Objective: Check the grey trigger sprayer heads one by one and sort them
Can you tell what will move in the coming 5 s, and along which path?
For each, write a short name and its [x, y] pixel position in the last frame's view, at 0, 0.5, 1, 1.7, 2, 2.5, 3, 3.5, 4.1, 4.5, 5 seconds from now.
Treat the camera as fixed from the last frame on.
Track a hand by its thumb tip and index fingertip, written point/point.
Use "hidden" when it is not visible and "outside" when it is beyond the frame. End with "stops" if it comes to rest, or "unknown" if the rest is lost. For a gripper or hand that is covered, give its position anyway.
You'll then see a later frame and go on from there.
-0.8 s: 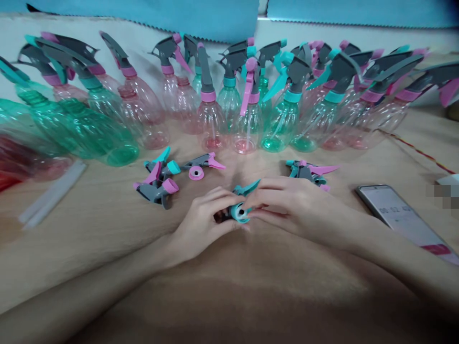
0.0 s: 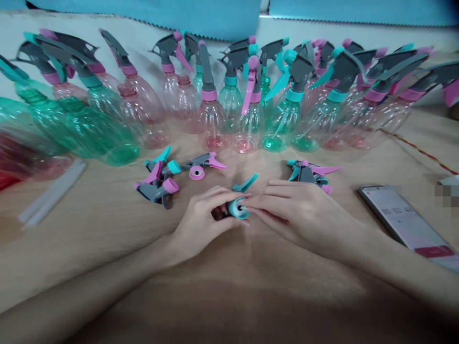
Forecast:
grey and teal sprayer head: [235, 205] [238, 208] [238, 213] [236, 204] [236, 204] [236, 204] [238, 209] [237, 209] [238, 210] [239, 212] [243, 215]
white ring gasket: [240, 208] [242, 213] [247, 208] [255, 200] [247, 205] [256, 204] [246, 216] [245, 213] [246, 214] [247, 216] [250, 218]
left hand: [247, 223]/[250, 200] [251, 226]/[254, 218] [251, 234]/[256, 221] [247, 224]/[248, 204] [248, 222]/[250, 205] [247, 223]/[248, 210] [253, 227]/[255, 211] [252, 230]/[253, 212] [249, 226]/[248, 219] [252, 229]/[246, 223] [257, 233]/[249, 226]
right hand: [254, 212]/[243, 213] [250, 217]/[244, 216] [255, 221]/[247, 227] [268, 198]/[263, 208] [252, 214]/[256, 213] [256, 201]/[252, 209] [246, 217]/[259, 208] [263, 213]/[256, 204] [262, 223]/[239, 214] [260, 225]/[242, 216] [271, 226]/[246, 217]

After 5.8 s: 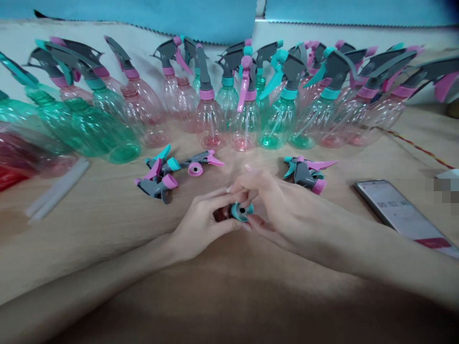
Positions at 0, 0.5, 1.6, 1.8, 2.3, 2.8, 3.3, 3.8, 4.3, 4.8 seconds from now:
grey and teal sprayer head: [238, 210] [237, 207] [314, 219] [363, 257] [351, 208] [322, 198] stops
grey and pink sprayer head: [155, 187] [155, 187] [155, 187] [155, 187] [155, 187] [155, 187] [155, 187] [161, 191] [218, 209] [224, 202]
left hand: [246, 221]/[244, 216] [248, 220]/[249, 202] [300, 226]/[302, 222] [332, 247]/[333, 244] [324, 211]/[332, 201] [270, 231]/[286, 230] [177, 208]/[192, 195] [174, 196]/[169, 187] [233, 214]/[228, 198] [237, 208]/[235, 193]
right hand: [255, 215]/[240, 210] [252, 213]/[245, 202] [340, 248]/[330, 237] [406, 278]/[340, 245] [387, 212]/[336, 188] [259, 271]/[236, 244] [220, 250]/[211, 211] [288, 227]/[274, 218] [248, 207]/[239, 210] [252, 203]/[240, 199]

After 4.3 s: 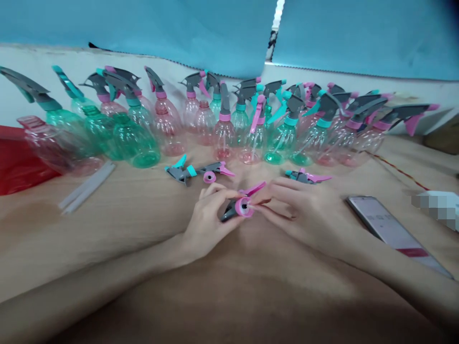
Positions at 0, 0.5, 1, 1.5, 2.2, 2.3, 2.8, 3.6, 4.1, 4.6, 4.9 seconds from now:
grey and pink sprayer head: [237, 207] [240, 203] [240, 204] [242, 208] [246, 215] [246, 215] [239, 199] [246, 199] [251, 208] [267, 218] [276, 215]
left hand: [246, 215]/[242, 201] [249, 210]/[248, 197] [250, 214]/[251, 199] [252, 217]/[251, 209] [255, 222]/[253, 220] [254, 219]/[255, 215] [245, 207]/[247, 194] [254, 209]/[251, 194] [258, 217]/[257, 202] [276, 229]/[278, 212] [279, 222]/[283, 208]
right hand: [263, 206]/[255, 208] [264, 204]/[255, 200] [260, 206]/[258, 202] [259, 211]/[256, 209] [272, 222]/[263, 233] [275, 224]/[262, 233] [267, 199]/[265, 201] [298, 208]/[294, 203] [315, 214]/[309, 207] [317, 234]/[303, 218] [296, 244]/[292, 221]

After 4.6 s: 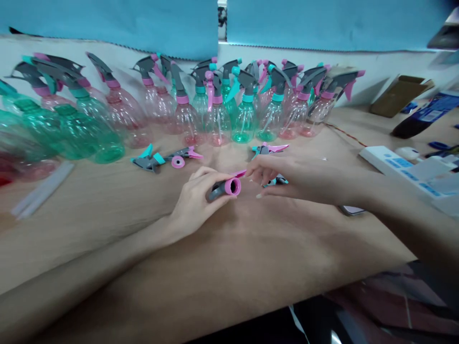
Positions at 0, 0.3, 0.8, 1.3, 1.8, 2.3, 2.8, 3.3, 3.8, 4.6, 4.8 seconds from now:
grey and pink sprayer head: [225, 188] [230, 183] [242, 192] [248, 177] [226, 152] stops
grey and pink sprayer head: [182, 156] [182, 156] [182, 156] [182, 157] [202, 175] [207, 166] [220, 175] stops
white ring gasket: [178, 162] [178, 162] [178, 162] [188, 163] [199, 164] [212, 165] [224, 173] hidden hidden [220, 177] [221, 177]
left hand: [234, 196]/[234, 181] [236, 190]/[237, 177] [253, 211]/[250, 185] [186, 164]/[182, 157] [204, 187]/[213, 175] [214, 172]/[215, 162] [227, 180]/[224, 170] [222, 183]/[220, 176] [224, 184]/[221, 174] [227, 188]/[222, 175] [227, 189]/[222, 177]
right hand: [263, 191]/[253, 181] [246, 202]/[245, 186] [245, 199]/[255, 195] [254, 188]/[257, 175] [225, 156]/[225, 147] [231, 157]/[231, 149] [235, 170]/[232, 170] [232, 175]/[223, 181] [233, 173]/[226, 179] [228, 171]/[228, 172] [230, 170]/[227, 171]

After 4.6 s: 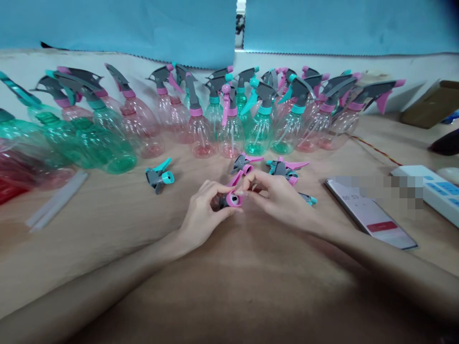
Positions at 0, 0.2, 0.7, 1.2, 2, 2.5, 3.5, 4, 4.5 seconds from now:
left hand: [240, 209]/[236, 195] [240, 211]/[236, 197] [245, 218]/[241, 209] [244, 214]/[242, 202] [242, 211]/[237, 194] [242, 212]/[238, 195] [239, 212]/[241, 206] [243, 212]/[239, 200] [238, 211]/[234, 197]
right hand: [244, 194]/[244, 195] [246, 193]/[243, 195] [247, 201]/[249, 205] [252, 200]/[263, 206] [248, 196]/[263, 207] [248, 200]/[246, 195] [245, 205]/[236, 193] [241, 204]/[237, 188] [233, 214]/[237, 195]

